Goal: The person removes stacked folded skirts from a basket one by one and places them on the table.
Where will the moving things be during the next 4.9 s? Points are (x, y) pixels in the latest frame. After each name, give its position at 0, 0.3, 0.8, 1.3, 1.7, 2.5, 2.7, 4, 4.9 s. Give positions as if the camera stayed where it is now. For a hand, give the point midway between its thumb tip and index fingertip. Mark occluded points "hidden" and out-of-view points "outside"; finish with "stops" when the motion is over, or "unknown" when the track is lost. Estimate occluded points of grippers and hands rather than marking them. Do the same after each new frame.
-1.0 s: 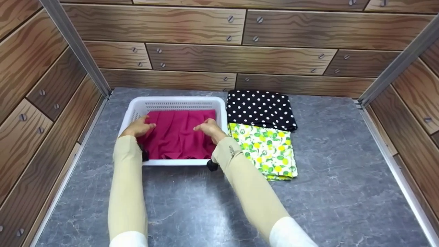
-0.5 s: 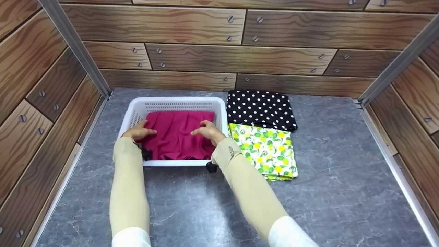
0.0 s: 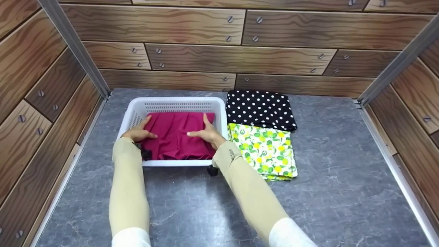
folded magenta pleated skirt: (179, 137) (179, 137) (179, 137) (181, 137) (181, 137) (183, 130) (186, 126) (237, 129) (281, 141)
left hand: (163, 129) (168, 135) (164, 133) (168, 137) (169, 136) (170, 121) (172, 117) (216, 123) (261, 131)
right hand: (203, 127) (200, 137) (204, 135) (203, 137) (203, 137) (211, 120) (215, 116) (268, 121) (311, 133)

